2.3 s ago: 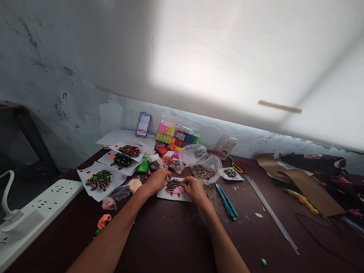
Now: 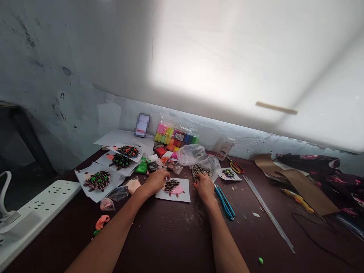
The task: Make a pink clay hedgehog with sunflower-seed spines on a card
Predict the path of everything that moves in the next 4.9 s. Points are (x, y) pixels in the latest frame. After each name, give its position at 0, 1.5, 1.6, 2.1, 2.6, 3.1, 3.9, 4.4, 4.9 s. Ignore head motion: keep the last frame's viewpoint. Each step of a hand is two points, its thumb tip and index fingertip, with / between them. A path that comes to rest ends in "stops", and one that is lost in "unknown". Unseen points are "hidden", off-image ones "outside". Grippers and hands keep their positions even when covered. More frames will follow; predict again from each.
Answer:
right hand: (197, 181)/(195, 177) (194, 178)/(191, 176) (192, 180)/(190, 177) (193, 178)/(191, 178) (183, 183)/(180, 184) (182, 186)/(179, 187) (180, 187)/(178, 188) (184, 182)/(182, 183) (193, 179)/(190, 177)

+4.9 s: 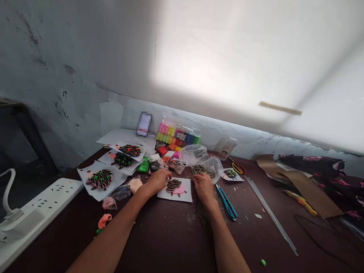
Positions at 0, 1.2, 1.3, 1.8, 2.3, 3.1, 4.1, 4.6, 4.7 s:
sunflower seed: hidden hidden (196, 174) (185, 178) (181, 186) (179, 187) (178, 188) hidden hidden
right hand: (195, 179)/(192, 177) (196, 177)/(194, 178) (197, 175)/(194, 176) (187, 178)/(185, 178) (185, 186)/(182, 188) (182, 186)/(180, 188) (181, 188)/(179, 190) (196, 181)/(193, 181) (197, 181)/(194, 182)

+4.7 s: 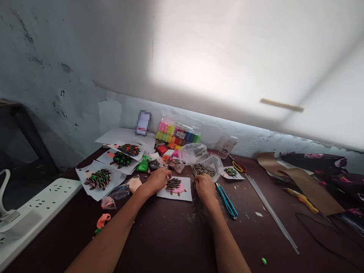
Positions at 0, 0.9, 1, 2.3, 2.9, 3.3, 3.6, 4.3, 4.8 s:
right hand: (197, 180)/(194, 181) (187, 180)/(184, 179) (187, 181)/(184, 181) (185, 183)/(181, 183) (193, 180)/(189, 179) (195, 181)/(192, 179) (195, 181)/(194, 181) (197, 182)/(194, 179) (199, 178)/(195, 177)

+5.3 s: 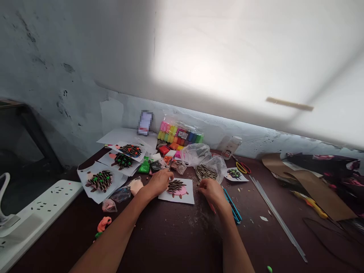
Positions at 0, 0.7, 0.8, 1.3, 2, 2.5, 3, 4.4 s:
sunflower seed: hidden (194, 177) (193, 178) (187, 186) (184, 186) (184, 185) (184, 185) hidden
right hand: (201, 190)/(199, 188) (196, 178)/(194, 181) (195, 179)/(190, 180) (190, 186)/(188, 186) (188, 186)/(186, 187) (188, 186)/(185, 188) (187, 186)/(185, 188) (200, 181)/(199, 182)

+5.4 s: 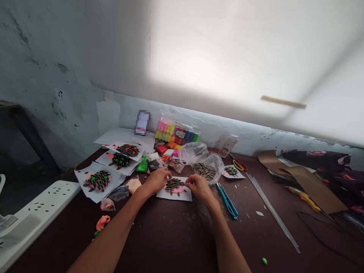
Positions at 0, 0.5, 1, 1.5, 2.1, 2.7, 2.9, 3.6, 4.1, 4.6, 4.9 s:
sunflower seed: hidden hidden hidden hidden hidden hidden hidden (192, 178) (185, 184) (182, 184) (182, 185)
right hand: (187, 184)/(185, 184) (185, 184)/(182, 184) (184, 185)/(182, 186) (192, 183)/(189, 183) (201, 189)/(199, 188) (201, 185)/(197, 184) (198, 182)/(193, 180) (195, 180)/(193, 179) (189, 184)/(186, 185) (185, 185)/(184, 187) (185, 185)/(183, 187)

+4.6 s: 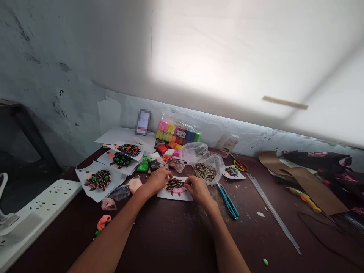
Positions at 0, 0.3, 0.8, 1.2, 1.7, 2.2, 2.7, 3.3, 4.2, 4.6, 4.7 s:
sunflower seed: hidden hidden hidden hidden hidden (201, 172) (190, 179) (190, 181) (188, 184) stops
right hand: (186, 185)/(184, 187) (185, 185)/(184, 187) (184, 185)/(183, 187) (190, 181)/(188, 182) (199, 179)/(197, 177) (203, 174)/(198, 173) (193, 182)/(190, 179) (192, 182)/(191, 183) (192, 185)/(189, 185) stops

